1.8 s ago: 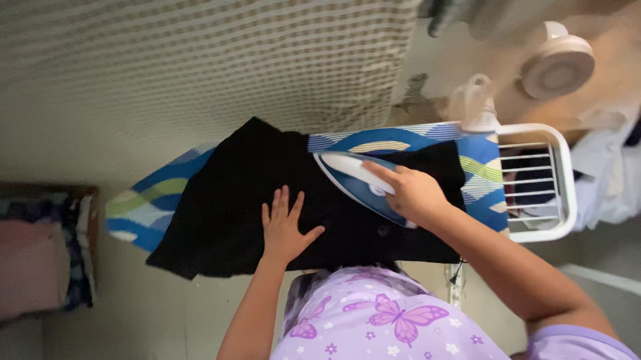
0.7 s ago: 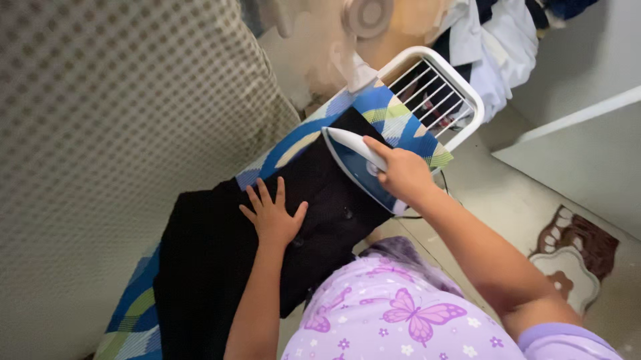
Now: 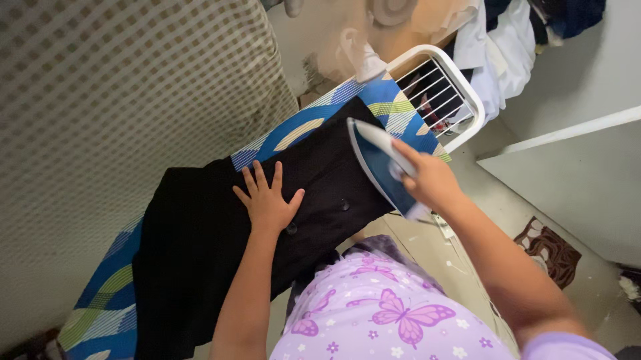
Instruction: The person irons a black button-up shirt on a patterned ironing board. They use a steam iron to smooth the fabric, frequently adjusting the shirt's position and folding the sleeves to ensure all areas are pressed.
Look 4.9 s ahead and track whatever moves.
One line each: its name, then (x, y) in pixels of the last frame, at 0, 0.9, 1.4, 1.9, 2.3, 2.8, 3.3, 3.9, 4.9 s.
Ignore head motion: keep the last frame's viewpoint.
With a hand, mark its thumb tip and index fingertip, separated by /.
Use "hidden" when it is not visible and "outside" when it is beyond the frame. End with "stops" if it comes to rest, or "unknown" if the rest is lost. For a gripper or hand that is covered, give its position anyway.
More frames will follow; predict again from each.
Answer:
blue and white steam iron: (386, 165) (368, 192) (350, 184) (367, 159) (386, 180) (368, 153) (379, 173) (398, 156) (321, 169)
black button-up shirt: (256, 210) (256, 210) (256, 210) (256, 210) (256, 210) (256, 210) (256, 210) (256, 228) (248, 230)
left hand: (302, 192)/(276, 163) (302, 193)/(276, 165) (301, 195)/(276, 167) (315, 209)/(299, 180) (319, 213)/(304, 184) (320, 211)/(306, 182) (321, 209)/(310, 185) (375, 204)/(371, 194) (367, 214)/(350, 203)
right hand: (406, 177)/(395, 142) (399, 197)/(376, 174) (383, 191)/(355, 167) (386, 171)/(380, 134) (407, 190)/(399, 154) (388, 166)/(382, 126) (399, 184)/(397, 149) (438, 158)/(409, 137) (351, 156)/(313, 154)

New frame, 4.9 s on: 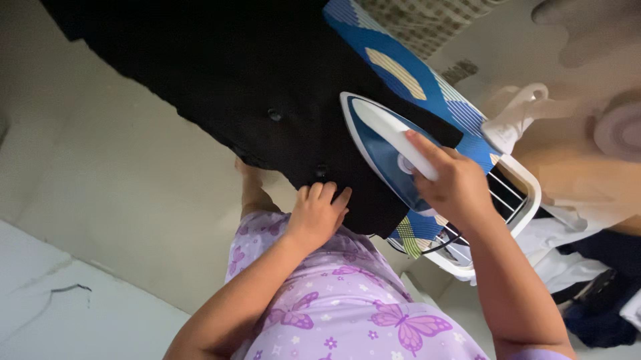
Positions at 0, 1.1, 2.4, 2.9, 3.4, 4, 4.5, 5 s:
blue and white steam iron: (392, 149) (379, 106) (325, 8) outside outside outside outside outside
black button-up shirt: (280, 80) (214, 20) stops
left hand: (345, 211)/(350, 189) (349, 141)/(335, 102) (351, 138)/(328, 98) (353, 139)/(333, 100) (353, 141)/(337, 102) (351, 149)/(349, 115) (362, 169)/(365, 132) (269, 108)/(272, 108)
right hand: (417, 179)/(411, 136) (404, 123)/(407, 78) (343, 26)/outside outside outside outside outside outside

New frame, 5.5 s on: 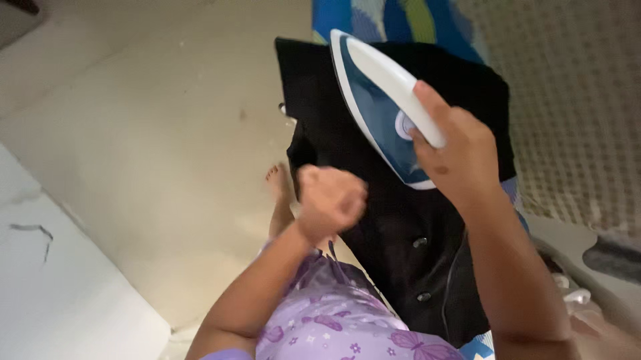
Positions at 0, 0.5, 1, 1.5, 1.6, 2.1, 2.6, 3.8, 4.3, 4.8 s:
blue and white steam iron: (386, 108) (429, 175) (419, 177) (426, 169) (428, 162) (398, 133) (401, 144) (399, 134) (397, 132) (383, 131)
black button-up shirt: (409, 198) (390, 167) (393, 166) (392, 162) (394, 159) (396, 157) (386, 160) (380, 160) (384, 165) (396, 145)
left hand: (355, 189)/(357, 187) (413, 60)/(404, 34) (422, 45)/(411, 38) (470, 16)/(468, 2) (472, 16)/outside (329, 20)/(312, 16) outside/(297, 3) (330, 40)/(327, 19) (367, 26)/(372, 21) outside
right hand: (414, 132)/(418, 87) (446, 203)/(462, 167) (429, 220)/(430, 181) (431, 213)/(439, 171) (434, 208)/(442, 167) (415, 165)/(416, 132) (418, 175)/(430, 144) (415, 163)/(429, 129) (412, 161)/(426, 125) (398, 158)/(416, 119)

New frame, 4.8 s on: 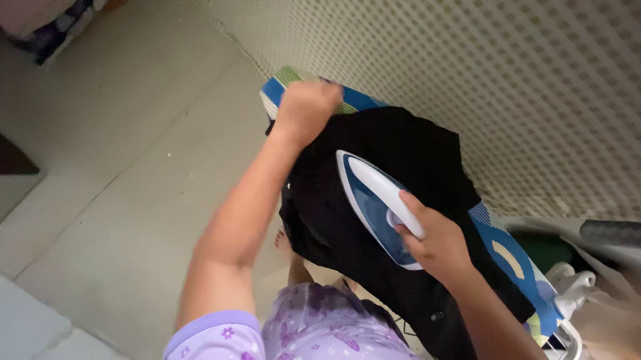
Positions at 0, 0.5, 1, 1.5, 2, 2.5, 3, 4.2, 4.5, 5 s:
blue and white steam iron: (380, 207) (369, 205) (362, 202) (332, 172) (342, 193) (324, 183) (322, 185) (406, 220) (417, 241) (405, 237)
black button-up shirt: (396, 230) (388, 239) (395, 256) (382, 239) (379, 235) (381, 235) (378, 235) (382, 244) (398, 225) (423, 230)
left hand: (339, 103)/(330, 96) (295, 165)/(288, 172) (298, 180)/(284, 172) (294, 178)/(276, 170) (287, 180)/(273, 174) (286, 176)/(292, 173) (282, 177)/(290, 175) (285, 171)/(288, 172) (290, 168)/(291, 170) (351, 243)/(333, 217)
right hand: (401, 228)/(406, 191) (385, 224)/(393, 188) (377, 214)/(384, 178) (345, 181)/(349, 143) (368, 198)/(347, 166) (345, 186)/(328, 155) (348, 193)/(326, 162) (430, 248)/(409, 211) (435, 269)/(415, 235) (409, 267)/(398, 227)

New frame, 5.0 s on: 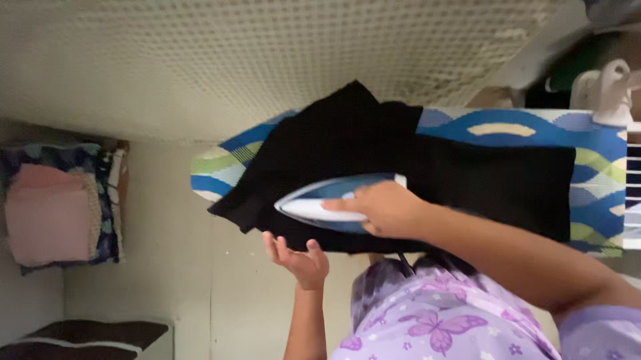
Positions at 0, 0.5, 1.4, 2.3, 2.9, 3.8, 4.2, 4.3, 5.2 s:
blue and white steam iron: (339, 204) (316, 185) (396, 158) (498, 203) (492, 211) (590, 255) (574, 251) (591, 248) (501, 193)
black button-up shirt: (381, 172) (379, 186) (379, 186) (379, 186) (379, 186) (379, 186) (379, 186) (379, 186) (363, 183)
left hand: (312, 240)/(279, 236) (319, 230)/(281, 216) (328, 227)/(290, 205) (384, 198)/(366, 168) (359, 210)/(338, 186) (451, 219)/(438, 189) (500, 201)/(495, 171) (497, 201)/(491, 170) (362, 223)/(352, 215)
right hand: (364, 221)/(323, 203) (328, 202)/(304, 173) (425, 173)/(389, 143) (550, 219)/(497, 201) (534, 223)/(483, 203) (631, 288)/(579, 257) (615, 280)/(571, 250) (628, 273)/(600, 236) (521, 194)/(502, 163)

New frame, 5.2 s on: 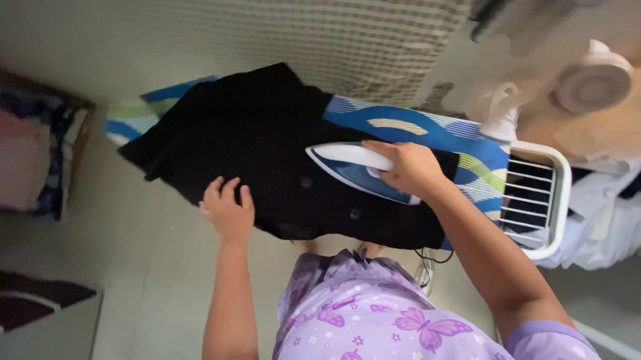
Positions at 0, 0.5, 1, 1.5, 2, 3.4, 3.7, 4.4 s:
blue and white steam iron: (362, 169) (290, 151) (275, 151) (266, 158) (317, 116) (430, 200) (420, 169) (427, 186)
left hand: (248, 186)/(240, 177) (232, 195)/(229, 174) (231, 197)/(228, 175) (233, 197)/(228, 175) (236, 196)/(230, 176) (351, 160)/(346, 133) (352, 160)/(347, 132) (344, 159)/(339, 139)
right hand: (377, 172)/(364, 142) (313, 146)/(283, 136) (287, 141)/(276, 151) (269, 160)/(271, 164) (332, 109)/(322, 111) (457, 221)/(453, 191) (433, 190)/(438, 155) (446, 205)/(433, 172)

